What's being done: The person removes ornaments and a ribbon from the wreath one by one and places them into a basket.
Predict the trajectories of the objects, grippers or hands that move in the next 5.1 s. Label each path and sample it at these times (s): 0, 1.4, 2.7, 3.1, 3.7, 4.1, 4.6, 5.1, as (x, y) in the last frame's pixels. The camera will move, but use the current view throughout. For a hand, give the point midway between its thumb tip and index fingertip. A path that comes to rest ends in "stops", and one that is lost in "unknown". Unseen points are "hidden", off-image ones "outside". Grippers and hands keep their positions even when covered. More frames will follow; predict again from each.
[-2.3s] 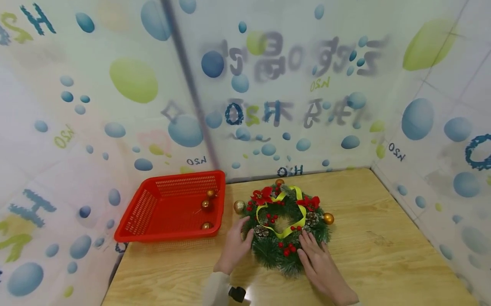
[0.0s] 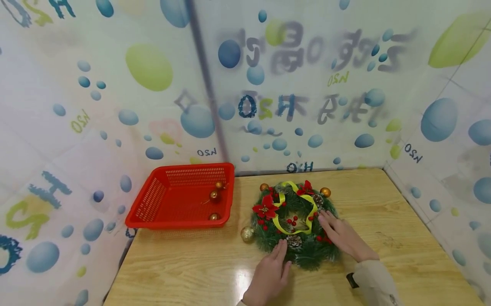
pale gold glitter ball ornament: (248, 234) (250, 237) (255, 229) (255, 230) (252, 214) (236, 204) (214, 197) (192, 193)
left hand: (284, 251) (246, 237) (252, 229) (251, 228) (247, 214) (231, 204) (209, 197) (187, 193)
right hand: (315, 214) (307, 243) stops

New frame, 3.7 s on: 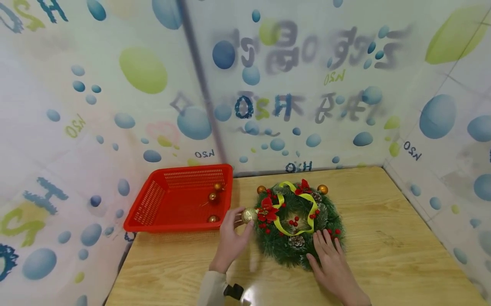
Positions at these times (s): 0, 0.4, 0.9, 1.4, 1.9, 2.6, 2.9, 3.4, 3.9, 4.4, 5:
pale gold glitter ball ornament: (249, 216) (233, 206) (211, 199) (189, 196) (178, 196) (201, 217) stops
shiny orange-gold ball ornament: (262, 190) (262, 190) (262, 190) (262, 190) (262, 190) (262, 190) (262, 190) (262, 190) (262, 190) (258, 193) (252, 199)
shiny orange-gold ball ornament: (323, 190) (323, 190) (323, 190) (323, 190) (323, 190) (323, 190) (323, 190) (323, 190) (323, 190) (318, 186) (308, 181)
left hand: (245, 215) (229, 205) (207, 199) (185, 195) (173, 195) (187, 195) (208, 197) (244, 208) (256, 215) (257, 221) unknown
right hand: (306, 244) (306, 244) (306, 245) (305, 244) (306, 245) (306, 245) (306, 245) (302, 251) (298, 260) (302, 255) (310, 242)

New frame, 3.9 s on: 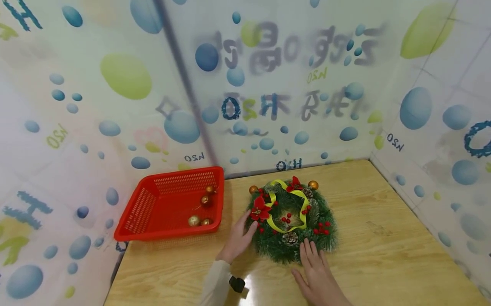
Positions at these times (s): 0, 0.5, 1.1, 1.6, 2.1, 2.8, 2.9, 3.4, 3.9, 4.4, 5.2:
shiny orange-gold ball ornament: (253, 190) (250, 193) (244, 199) (242, 207) (242, 214) (244, 221) (244, 222) (244, 222) hidden hidden hidden
shiny orange-gold ball ornament: (313, 185) (308, 182) (298, 178) (289, 174) (283, 175) (281, 176) (280, 176) (280, 175) (281, 175) (274, 178) (264, 181)
right hand: (292, 257) (296, 251) (303, 238) (310, 225) (313, 221) (319, 221) (318, 224) (304, 235) (304, 238) (306, 232) unknown

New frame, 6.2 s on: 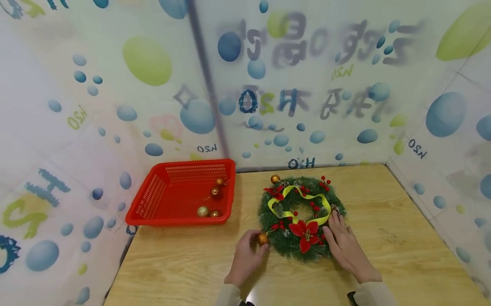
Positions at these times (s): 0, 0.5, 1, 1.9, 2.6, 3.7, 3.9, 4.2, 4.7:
shiny orange-gold ball ornament: (262, 239) (265, 233) (256, 220) (201, 196) (195, 193) (207, 204) stops
left hand: (261, 239) (263, 234) (255, 220) (198, 196) (190, 192) (232, 202) (246, 212) (261, 221) (270, 224)

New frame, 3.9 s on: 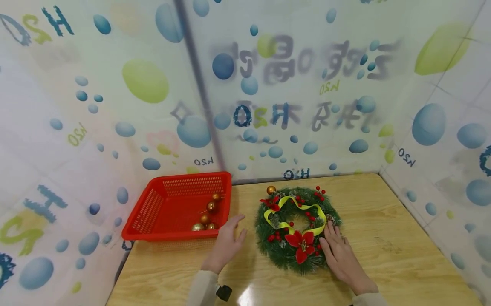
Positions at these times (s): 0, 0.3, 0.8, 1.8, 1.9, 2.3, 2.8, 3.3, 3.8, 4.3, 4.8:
green wreath with yellow ribbon and red flowers: (299, 227) (299, 227) (299, 227) (297, 227) (296, 226) (291, 225) (289, 225) (288, 225) (290, 224) stops
shiny orange-gold ball ornament: (272, 190) (272, 190) (272, 190) (267, 191) (265, 192) (258, 195) (253, 200) (250, 203) (251, 203) (251, 203) (248, 210)
left hand: (242, 222) (257, 231) (267, 234) (264, 239) (264, 240) (263, 245) (267, 252) (270, 255) (250, 228) (257, 221) (258, 229)

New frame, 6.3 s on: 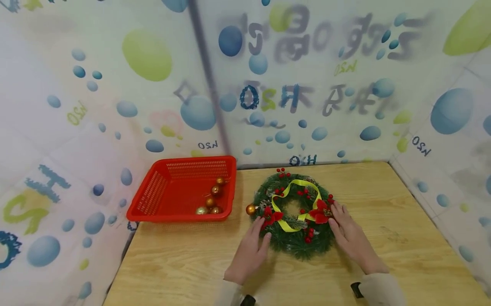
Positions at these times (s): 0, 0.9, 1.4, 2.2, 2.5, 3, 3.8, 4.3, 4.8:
shiny orange-gold ball ornament: (251, 210) (251, 209) (252, 207) (249, 196) (239, 192) (215, 187) (186, 189) (187, 191) (202, 202)
left hand: (263, 224) (247, 208) (250, 206) (247, 196) (237, 192) (212, 187) (184, 189) (176, 187) (183, 186)
right hand: (325, 213) (310, 228) stops

